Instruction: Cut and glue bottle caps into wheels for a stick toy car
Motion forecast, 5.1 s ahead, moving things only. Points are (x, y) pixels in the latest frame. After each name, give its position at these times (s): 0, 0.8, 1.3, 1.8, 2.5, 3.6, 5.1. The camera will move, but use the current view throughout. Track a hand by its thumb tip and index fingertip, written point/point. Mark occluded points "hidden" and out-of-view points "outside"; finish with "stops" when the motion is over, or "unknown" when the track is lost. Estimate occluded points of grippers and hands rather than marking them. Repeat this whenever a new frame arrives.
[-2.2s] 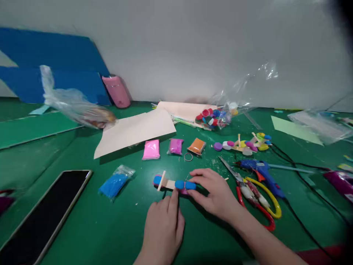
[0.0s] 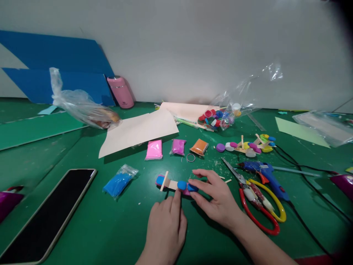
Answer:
right hand: (192, 191)/(185, 180) (195, 194)/(186, 185) (200, 194)/(190, 187) (193, 182)/(189, 180) (187, 182)/(185, 179) (186, 181)/(185, 176) (195, 179)/(190, 175)

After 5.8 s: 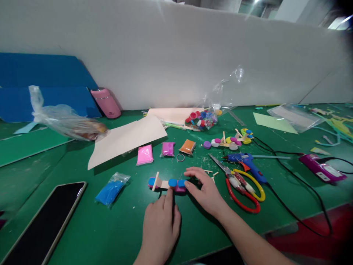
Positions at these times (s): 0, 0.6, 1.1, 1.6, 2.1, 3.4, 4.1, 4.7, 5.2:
stick toy car with blue and purple caps: (168, 185) (168, 185) (168, 185) (168, 185) (170, 183) (172, 173) stops
left hand: (171, 203)/(170, 187) (171, 203)/(169, 187) (170, 206)/(169, 189) (169, 205)/(170, 193) (168, 206)/(169, 196) (171, 199)/(173, 194) (174, 208)/(172, 226) (173, 206)/(171, 223) (165, 223)/(170, 225)
right hand: (184, 181)/(181, 174) (183, 189)/(182, 172) (179, 193)/(179, 175) (175, 191)/(174, 181) (178, 188)/(176, 182) (178, 178)/(177, 162) (192, 195)/(198, 207) (191, 198)/(198, 209) (192, 186)/(191, 173)

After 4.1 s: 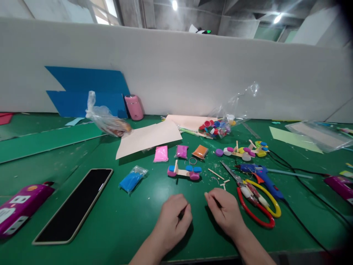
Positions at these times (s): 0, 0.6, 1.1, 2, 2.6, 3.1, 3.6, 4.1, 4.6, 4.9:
stick toy car with blue and purple caps: (184, 173) (184, 173) (184, 173) (183, 172) (195, 138) stops
left hand: (185, 203)/(182, 218) (184, 200)/(182, 216) (177, 214)/(181, 216) (140, 180)/(139, 182) stops
right hand: (203, 194)/(208, 206) (202, 196)/(207, 209) (203, 186)/(203, 174) (189, 177)/(187, 168) (197, 142)/(198, 138) (197, 138)/(196, 136) stops

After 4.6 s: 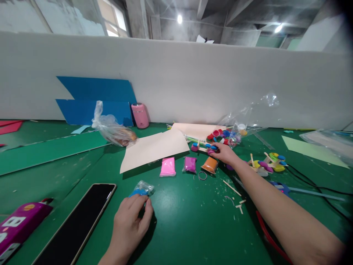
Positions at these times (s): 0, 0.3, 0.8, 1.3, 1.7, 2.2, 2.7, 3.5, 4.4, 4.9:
clear plastic bag of bottle caps: (235, 129) (235, 129) (235, 129) (235, 129) (235, 129) (235, 129) (235, 129) (235, 129) (232, 136) (226, 131)
left hand: (148, 200)/(148, 201) (148, 200)/(148, 201) (148, 200)/(149, 201) (148, 200)/(149, 202) (148, 201)/(148, 202) (146, 200)/(147, 201) (142, 199)/(141, 185) (195, 192)/(202, 200) (194, 193)/(197, 202) (194, 192)/(199, 198)
right hand: (207, 149)/(206, 146) (208, 149)/(206, 145) (208, 150)/(207, 145) (208, 149)/(206, 144) (208, 148)/(207, 143) (213, 157)/(209, 146) (208, 230)/(198, 223) (260, 118)/(256, 117) (236, 126)/(235, 125) (232, 127)/(233, 115)

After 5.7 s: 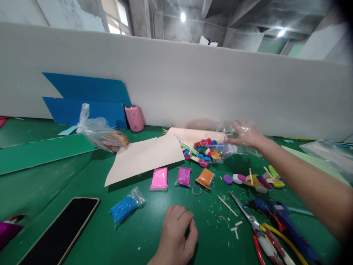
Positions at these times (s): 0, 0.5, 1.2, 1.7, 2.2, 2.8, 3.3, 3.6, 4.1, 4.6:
clear plastic bag of bottle caps: (220, 146) (221, 146) (229, 133) (228, 139) (229, 141) (229, 143) (230, 147) (231, 149) stops
right hand: (225, 133)/(225, 123) (237, 128)/(237, 124) (243, 117)/(244, 114) (245, 125)/(257, 108) unknown

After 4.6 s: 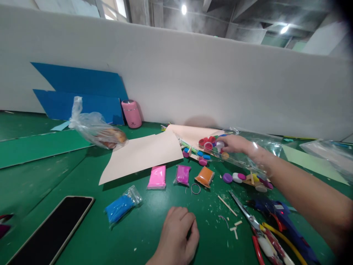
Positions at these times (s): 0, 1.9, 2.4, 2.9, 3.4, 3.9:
clear plastic bag of bottle caps: (233, 149) (232, 150) (236, 146) (242, 145) (233, 129) hidden
white bottle caps: (220, 146) (229, 143) (277, 131) (310, 90) (227, 135) hidden
left hand: (189, 219)/(192, 230) (191, 220)/(192, 233) (193, 222)/(197, 226) (223, 160)/(230, 149) (217, 144)/(217, 138) (179, 213)/(187, 203)
right hand: (216, 145)/(214, 143) (222, 141)/(222, 142) (265, 125)/(261, 126) (295, 86)/(291, 90) (218, 136)/(218, 132) unknown

